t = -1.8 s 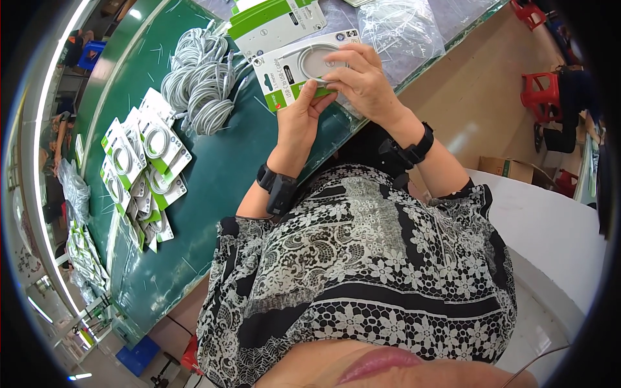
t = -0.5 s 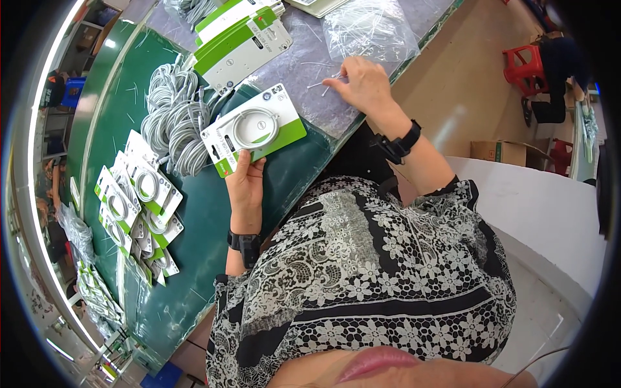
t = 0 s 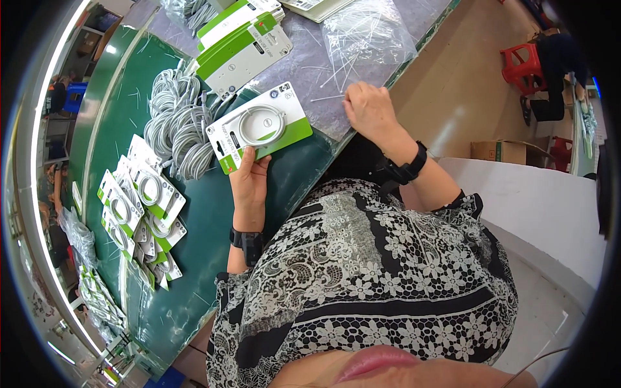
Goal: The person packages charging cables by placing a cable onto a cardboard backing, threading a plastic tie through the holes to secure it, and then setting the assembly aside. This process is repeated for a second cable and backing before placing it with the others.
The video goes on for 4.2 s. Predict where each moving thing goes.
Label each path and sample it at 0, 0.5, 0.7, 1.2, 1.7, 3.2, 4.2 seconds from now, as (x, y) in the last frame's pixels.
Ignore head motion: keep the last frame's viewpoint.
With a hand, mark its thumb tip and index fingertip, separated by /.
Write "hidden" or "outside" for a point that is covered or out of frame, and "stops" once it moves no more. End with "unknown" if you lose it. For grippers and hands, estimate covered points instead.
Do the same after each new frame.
green and white backing card: (259, 128) (273, 123) (280, 126) (288, 129) (273, 128) (209, 81) (237, 73)
coiled white charging cable: (261, 126) (276, 120) (284, 124) (293, 127) (274, 126) hidden (227, 83)
white plastic zip tie: hidden hidden hidden (356, 73) (338, 79) (236, 113) hidden
left hand: (248, 147)/(241, 133) (260, 141)/(254, 127) (268, 144)/(261, 129) (275, 145)/(270, 131) (263, 144)/(260, 131) (228, 108)/(228, 96) (219, 113)/(235, 92)
right hand: (347, 102)/(351, 98) (356, 69)/(362, 66) (349, 67)/(359, 64) (356, 71)/(363, 74) (345, 80)/(345, 79) (263, 106)/(260, 101) (260, 104)/(248, 93)

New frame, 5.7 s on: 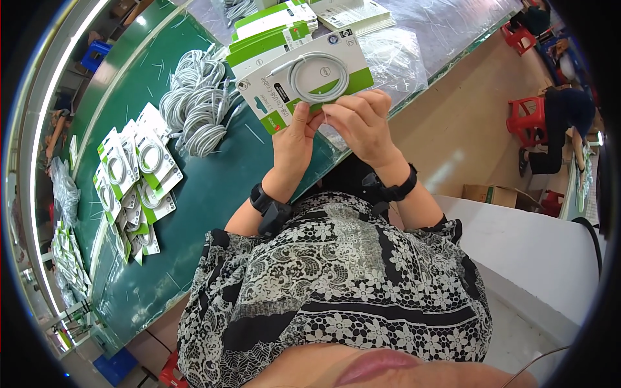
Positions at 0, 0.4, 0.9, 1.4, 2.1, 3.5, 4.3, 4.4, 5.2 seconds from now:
green and white backing card: (306, 80) (317, 96) (326, 130) (331, 137) hidden (344, 137) (342, 135) (341, 136) (334, 139)
coiled white charging cable: (317, 77) (325, 98) hidden hidden hidden hidden hidden hidden hidden
white plastic zip tie: (321, 109) (314, 76) (308, 86) (313, 93) (333, 104) (333, 103) (330, 97) (329, 99) (317, 104)
left hand: (300, 105)/(303, 89) (306, 120)/(300, 100) (312, 142)/(305, 117) (314, 144)/(308, 123) unknown
right hand: (336, 115)/(338, 103) (332, 115)/(334, 110) (330, 121)/(331, 118) (334, 132)/(323, 108) (321, 122)/(305, 105) (324, 119)/(301, 123) (337, 136)/(340, 119) (338, 136)/(338, 120) (343, 152)/(350, 154)

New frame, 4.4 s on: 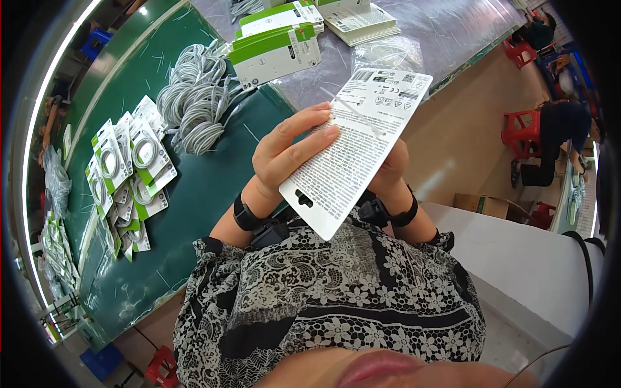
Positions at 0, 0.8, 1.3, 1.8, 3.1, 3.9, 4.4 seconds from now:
green and white backing card: (356, 146) (348, 149) (358, 162) (355, 159) (321, 99) (332, 96) (328, 101)
white plastic zip tie: (344, 108) (332, 112) (353, 136) (359, 137) (336, 107) (333, 131) (333, 125)
left hand: (335, 153)/(336, 126) (329, 157)/(328, 136) (333, 169)/(337, 147) (339, 164)/(340, 142) (318, 117)/(312, 101) (312, 121)/(320, 104) (310, 123)/(319, 107)
right hand: (349, 145)/(350, 129) (355, 162)/(362, 164) (347, 157)/(337, 135) (350, 151)/(339, 128) (347, 111)/(345, 101) (344, 109)/(349, 85) (341, 105)/(343, 88)

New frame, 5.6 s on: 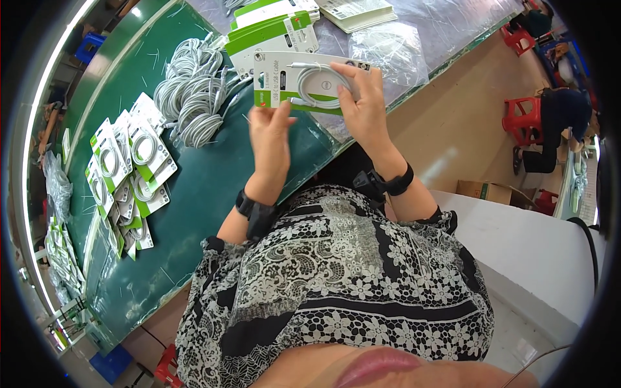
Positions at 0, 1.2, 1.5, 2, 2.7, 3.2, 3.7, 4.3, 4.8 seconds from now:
green and white backing card: (312, 82) (308, 79) (284, 93) (292, 88) (321, 110) (318, 122) (295, 97) (312, 88) (296, 93)
coiled white charging cable: (323, 86) (324, 84) (301, 99) (305, 99) (324, 120) (318, 132) (307, 106) (324, 94) (300, 102)
white plastic zip tie: (313, 101) (312, 100) (285, 114) hidden hidden hidden hidden hidden hidden
left hand: (284, 105)/(274, 93) (290, 120)/(277, 103) (301, 113)/(295, 94) (294, 101)/(299, 86) (311, 126)/(319, 103) (304, 132)/(316, 110) (295, 106)/(301, 91) (322, 109)/(312, 87) (300, 117)/(285, 97)
right hand: (343, 89)/(337, 68) (342, 88)/(347, 71) (317, 100)/(325, 80) (365, 80)/(377, 57) (334, 110)/(335, 96) (325, 120)/(325, 106) (323, 119)/(321, 96) (334, 118)/(341, 106) (389, 98)/(392, 96)

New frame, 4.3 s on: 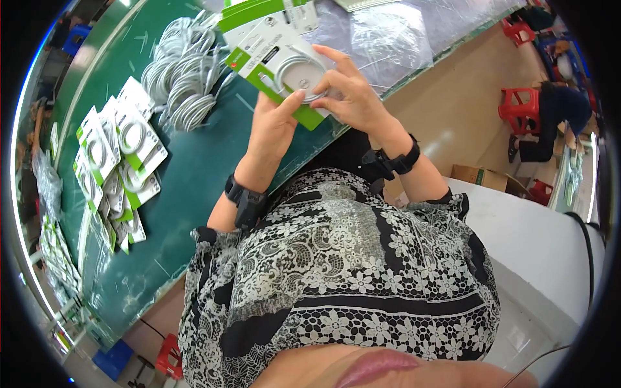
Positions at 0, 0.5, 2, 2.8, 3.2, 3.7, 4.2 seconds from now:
green and white backing card: (286, 72) (272, 80) (244, 78) (248, 83) (252, 81) (258, 73) (290, 76)
coiled white charging cable: (301, 78) (277, 89) hidden hidden hidden hidden (282, 84)
white plastic zip tie: hidden hidden (249, 60) (260, 64) (267, 65) (269, 61) hidden
white plastic zip tie: hidden (362, 77) (266, 115) (270, 115) (275, 113) (280, 103) hidden
left hand: (299, 94)/(288, 71) (277, 105)/(260, 86) (250, 87)/(292, 70) (243, 88)/(288, 73) (247, 86)/(291, 73) (256, 82)/(292, 69) (253, 91)/(283, 83)
right hand: (315, 103)/(321, 89) (378, 75)/(381, 74) (293, 107)/(288, 105) (293, 104)/(287, 101) (295, 104)/(284, 100) (299, 95)/(290, 91) (289, 99)/(282, 93)

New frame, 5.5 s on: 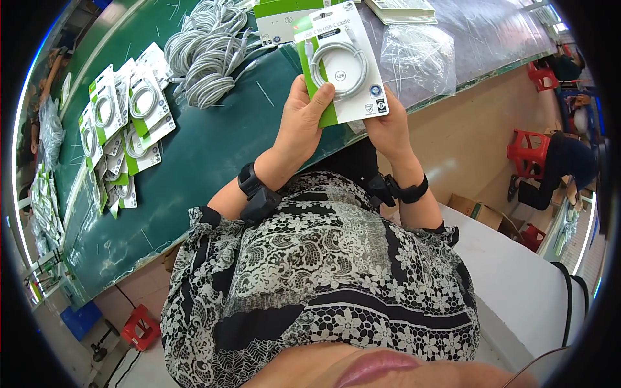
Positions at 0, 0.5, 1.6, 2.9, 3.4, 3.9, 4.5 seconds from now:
green and white backing card: (340, 66) (328, 57) (330, 47) (411, 157) (414, 155) stops
white plastic zip tie: hidden hidden hidden (363, 112) (370, 114) (370, 109) (367, 100)
white plastic zip tie: (347, 98) (352, 105) (365, 97) hidden hidden hidden hidden
left hand: (324, 80)/(325, 79) (330, 81)/(322, 73) (344, 87)/(336, 66) (377, 126)/(394, 106) (377, 125)/(399, 108) (372, 121)/(394, 104) (371, 120)/(393, 101)
right hand: (357, 104)/(357, 85) (372, 99)/(375, 91) (382, 104)/(385, 99) (380, 117)/(376, 95) (387, 119)/(380, 93) (397, 126)/(386, 95) (416, 130)/(406, 104)

